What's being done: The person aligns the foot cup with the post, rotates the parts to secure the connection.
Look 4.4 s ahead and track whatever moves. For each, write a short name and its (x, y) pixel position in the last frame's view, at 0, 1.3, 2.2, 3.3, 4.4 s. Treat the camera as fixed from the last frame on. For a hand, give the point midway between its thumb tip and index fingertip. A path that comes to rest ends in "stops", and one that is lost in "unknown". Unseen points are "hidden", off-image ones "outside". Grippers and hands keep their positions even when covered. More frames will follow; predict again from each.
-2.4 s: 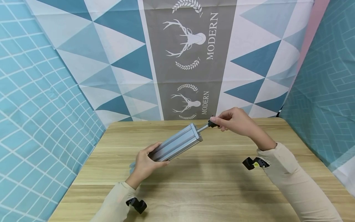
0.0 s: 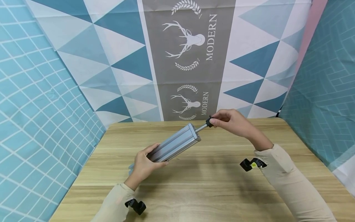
left hand: (161, 154) (161, 154) (161, 155) (163, 156) (171, 151)

